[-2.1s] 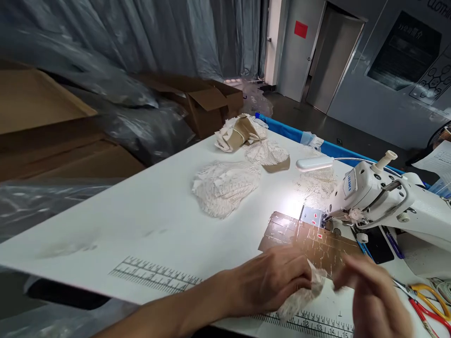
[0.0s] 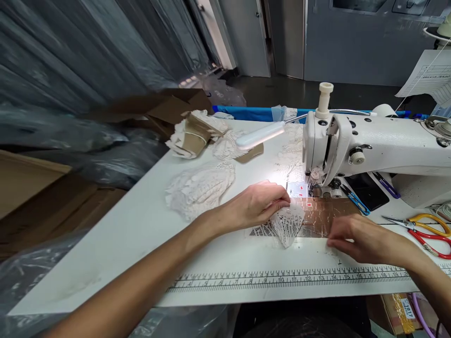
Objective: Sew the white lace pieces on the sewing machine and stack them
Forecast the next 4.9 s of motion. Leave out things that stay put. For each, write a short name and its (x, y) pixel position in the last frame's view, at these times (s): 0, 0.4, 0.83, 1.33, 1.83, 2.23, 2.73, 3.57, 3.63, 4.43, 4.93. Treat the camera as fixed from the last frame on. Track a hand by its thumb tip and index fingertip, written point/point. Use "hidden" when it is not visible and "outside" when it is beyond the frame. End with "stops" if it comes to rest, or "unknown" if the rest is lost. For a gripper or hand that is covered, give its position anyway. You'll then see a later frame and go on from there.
white lace piece: (285, 223) (290, 229) (288, 228) (292, 210) (296, 209) (298, 205) stops
left hand: (287, 201)/(283, 208) (295, 207)/(292, 215) (291, 204)/(285, 212) (305, 195)/(295, 189) (295, 205)/(294, 210) (294, 205)/(295, 210) (298, 213)/(299, 214) (299, 212)/(299, 216) (299, 212)/(299, 215) (299, 215)/(301, 218) (301, 218)/(300, 219)
right hand: (328, 240)/(337, 254) (302, 225)/(299, 205) (302, 217)/(306, 225) (313, 210)/(317, 212) (318, 218)/(306, 217) (317, 222)/(302, 221) (315, 224)/(303, 222) (316, 213)/(304, 204) (317, 212)/(305, 202) (317, 213)/(304, 206) (324, 206)/(312, 199)

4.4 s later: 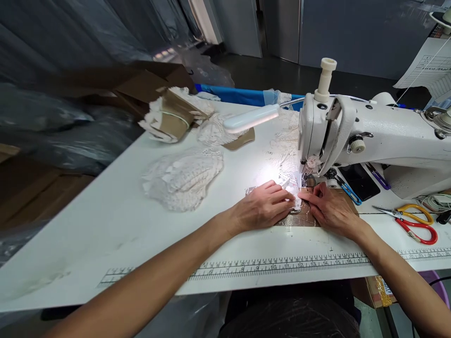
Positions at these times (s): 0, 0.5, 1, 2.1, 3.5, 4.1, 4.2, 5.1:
left hand: (292, 206)/(294, 208) (294, 208)/(293, 209) (293, 210)/(292, 210) (292, 206)/(293, 194) (292, 203)/(297, 195) (296, 196)/(297, 194) stops
right hand: (310, 204)/(297, 196) (318, 197)/(305, 190) (311, 211)/(294, 206) (312, 210)/(296, 206) (311, 210)/(295, 206) (312, 209)/(297, 202) stops

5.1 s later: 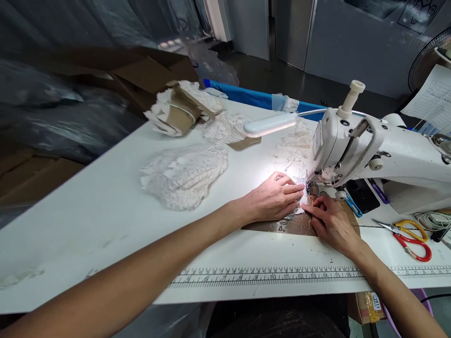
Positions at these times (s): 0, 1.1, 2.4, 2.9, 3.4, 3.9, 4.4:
white lace piece: (296, 195) (297, 194) (293, 192) (296, 191) (294, 186) (293, 190) (297, 193)
left hand: (300, 201)/(301, 199) (301, 201)/(297, 199) (300, 196)/(296, 194) (298, 203)/(300, 197) (298, 184)/(296, 190) (303, 198)/(300, 200) (304, 205)/(302, 204)
right hand: (315, 215)/(300, 207) (316, 214)/(301, 206) (310, 209)/(302, 197) (325, 201)/(321, 197) (311, 210)/(302, 199) (311, 213)/(301, 203) (320, 209)/(309, 206)

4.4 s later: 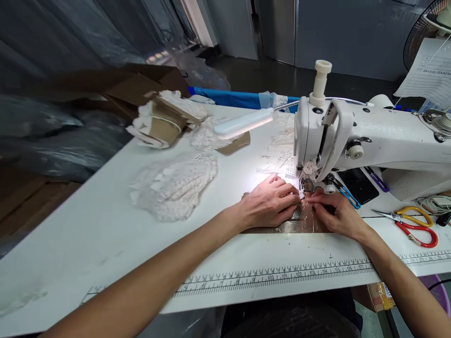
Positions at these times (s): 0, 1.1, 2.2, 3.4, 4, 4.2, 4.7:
right hand: (314, 205)/(303, 203) (314, 208)/(305, 202) (310, 209)/(298, 202) (317, 200)/(303, 192) (310, 207)/(299, 198) (310, 207)/(298, 197) (309, 203)/(299, 193)

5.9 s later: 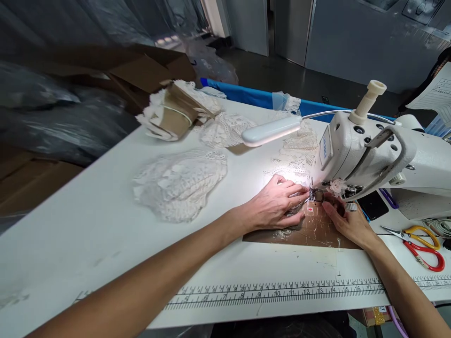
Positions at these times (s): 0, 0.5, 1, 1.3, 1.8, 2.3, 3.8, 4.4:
white lace piece: (289, 195) (289, 197) (282, 192) (279, 207) (278, 209) stops
left hand: (305, 210)/(309, 199) (304, 209)/(308, 192) (293, 181)/(298, 187) (297, 182)/(298, 185) (293, 189)/(294, 182) (290, 185)/(285, 191) (269, 167)/(278, 174) (302, 187)/(307, 188)
right hand: (326, 201)/(326, 204) (335, 200)/(338, 207) (335, 202)/(333, 203) (332, 206)/(329, 210) (331, 208)/(328, 210) (330, 210)/(323, 211) (329, 210)/(322, 208) (329, 209)/(321, 207)

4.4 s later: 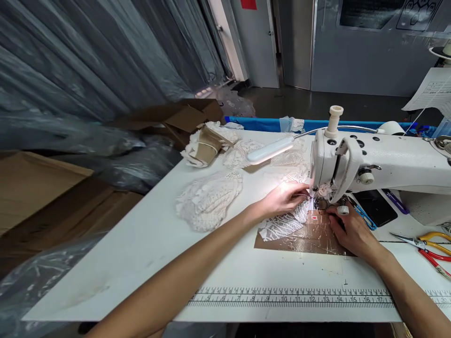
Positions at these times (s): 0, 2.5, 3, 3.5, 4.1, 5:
white lace piece: (285, 220) (296, 161) stops
white lace piece: (208, 199) (204, 206) (263, 237) (259, 241) (291, 257) (304, 221)
left hand: (304, 196)/(310, 197) (204, 197)/(209, 202) (259, 214)/(262, 213) (265, 217)/(262, 221) (283, 213)/(291, 214) (307, 228)/(312, 216)

